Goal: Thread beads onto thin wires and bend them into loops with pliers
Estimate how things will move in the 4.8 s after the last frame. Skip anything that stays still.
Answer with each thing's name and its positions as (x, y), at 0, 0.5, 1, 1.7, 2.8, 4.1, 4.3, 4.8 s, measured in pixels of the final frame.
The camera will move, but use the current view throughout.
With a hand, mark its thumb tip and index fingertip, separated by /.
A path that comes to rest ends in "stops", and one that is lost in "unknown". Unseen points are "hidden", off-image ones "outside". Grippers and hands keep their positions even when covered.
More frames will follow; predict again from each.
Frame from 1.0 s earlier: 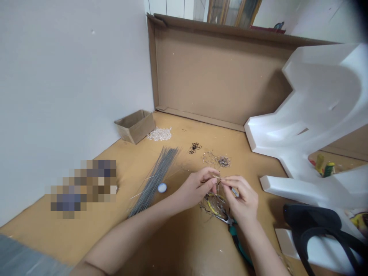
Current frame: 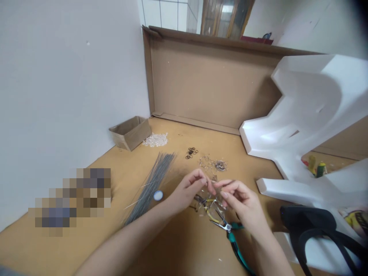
beaded wire loop framework with black ties: (208, 202) (216, 183) (213, 201) (209, 211) (209, 213) (215, 211) (218, 214) (215, 216)
left hand: (208, 179)/(208, 186) (204, 179)/(201, 184) (220, 196)/(216, 198) (209, 176)/(209, 181) (208, 177)/(206, 175) (209, 190)/(210, 193) (209, 198)/(211, 203) (212, 192)/(214, 196)
right hand: (222, 191)/(223, 195) (238, 183)/(238, 186) (218, 193)/(218, 194) (209, 193)/(209, 196) (206, 193)/(207, 187) (214, 188)/(216, 190) (214, 188)/(219, 190) (215, 188)/(219, 191)

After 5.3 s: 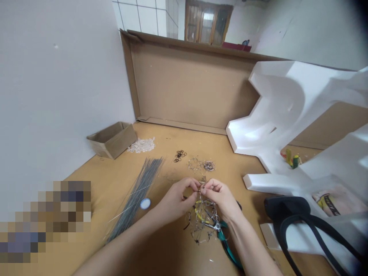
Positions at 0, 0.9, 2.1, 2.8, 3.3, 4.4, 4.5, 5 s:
beaded wire loop framework with black ties: (201, 218) (204, 209) (195, 215) (202, 190) (189, 195) (204, 184) (203, 183) (202, 180)
left hand: (198, 193)/(199, 193) (203, 196)/(202, 193) (198, 188)/(200, 194) (182, 174)/(184, 178) (184, 172)/(187, 176) (192, 182)/(193, 174) (196, 187)/(194, 177) (189, 175)/(187, 169)
right hand: (202, 190)/(205, 190) (201, 191)/(206, 192) (205, 194)/(202, 196) (223, 181)/(226, 181) (210, 181)/(204, 179) (215, 186)/(215, 181) (214, 185)/(215, 182) (219, 183)/(221, 179)

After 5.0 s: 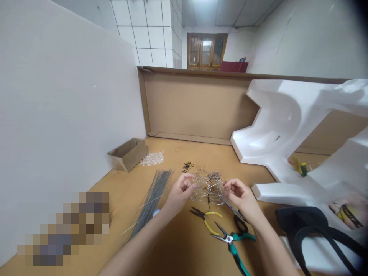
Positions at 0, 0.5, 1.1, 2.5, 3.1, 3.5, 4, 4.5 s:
beaded wire loop framework with black ties: (209, 189) (216, 185) (217, 182) (217, 182) (218, 179) (216, 187) (212, 201) (213, 211)
left hand: (196, 184)/(194, 179) (195, 191)/(198, 194) (195, 186)/(201, 183) (208, 182)/(209, 175) (207, 182)/(210, 175) (204, 179)/(203, 171) (211, 191)/(210, 192) (216, 201)/(213, 202)
right hand: (225, 191)/(227, 188) (238, 190)/(236, 190) (243, 192)/(232, 191) (234, 183)/(230, 186) (234, 184)/(230, 182) (233, 183)/(226, 182) (224, 186)/(220, 184) (220, 197)/(217, 200)

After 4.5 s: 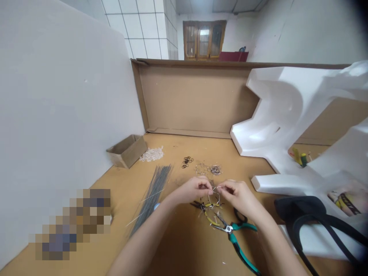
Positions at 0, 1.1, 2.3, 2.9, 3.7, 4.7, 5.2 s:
beaded wire loop framework with black ties: (212, 203) (211, 207) (212, 209) (207, 212) (212, 179) stops
left hand: (215, 193)/(212, 195) (213, 196)/(212, 197) (212, 195)/(210, 197) (214, 190)/(213, 193) (203, 183)/(212, 178) (203, 183)/(211, 174) (200, 171)/(199, 168)
right hand: (219, 189)/(216, 193) (223, 192)/(220, 199) (223, 199)/(218, 184) (217, 204)/(215, 191) (220, 182)/(223, 171) (228, 172)/(223, 167) (230, 177)/(229, 164)

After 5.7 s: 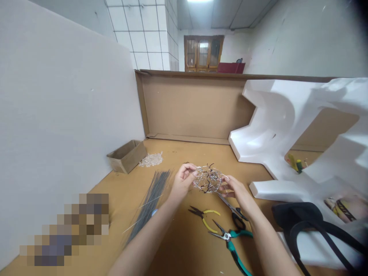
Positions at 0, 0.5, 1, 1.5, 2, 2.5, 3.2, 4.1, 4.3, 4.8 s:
beaded wire loop framework with black ties: (209, 179) (208, 179) (213, 180) (212, 187) (214, 182) (212, 184) (211, 183) (213, 185) (213, 185) (216, 185)
left hand: (196, 173)/(194, 170) (197, 173)/(195, 171) (199, 178)/(200, 176) (206, 187)/(208, 186) (199, 177)/(198, 177) (201, 179)/(197, 175) (202, 178)/(198, 175) (202, 178)/(200, 175) (202, 179)/(200, 176) (203, 186)/(204, 182)
right hand: (226, 177)/(220, 180) (224, 179)/(220, 178) (232, 176)/(229, 177) (218, 189)/(220, 187) (230, 182)/(231, 182) (225, 181)/(225, 180) (226, 182)/(226, 178) (228, 181)/(226, 179) (228, 181)/(226, 179) (232, 192)/(229, 183)

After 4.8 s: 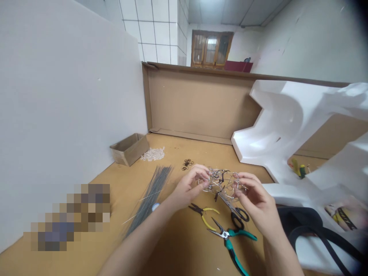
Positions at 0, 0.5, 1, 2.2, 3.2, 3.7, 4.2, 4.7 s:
beaded wire loop framework with black ties: (221, 184) (218, 186) (217, 185) (221, 182) (216, 180) (216, 180) (214, 182) (212, 182)
left hand: (207, 184)/(208, 180) (207, 181)/(208, 179) (205, 177)/(203, 174) (205, 178)/(209, 170) (211, 192)/(211, 180) (224, 200)/(221, 195) (216, 183)/(214, 188) (213, 181)/(211, 185)
right hand: (236, 192)/(234, 184) (231, 193)/(228, 188) (232, 186)/(235, 183) (236, 183)/(237, 180) (231, 183)/(232, 180) (231, 182)/(232, 180) (229, 184)/(230, 182) (228, 181)/(227, 181)

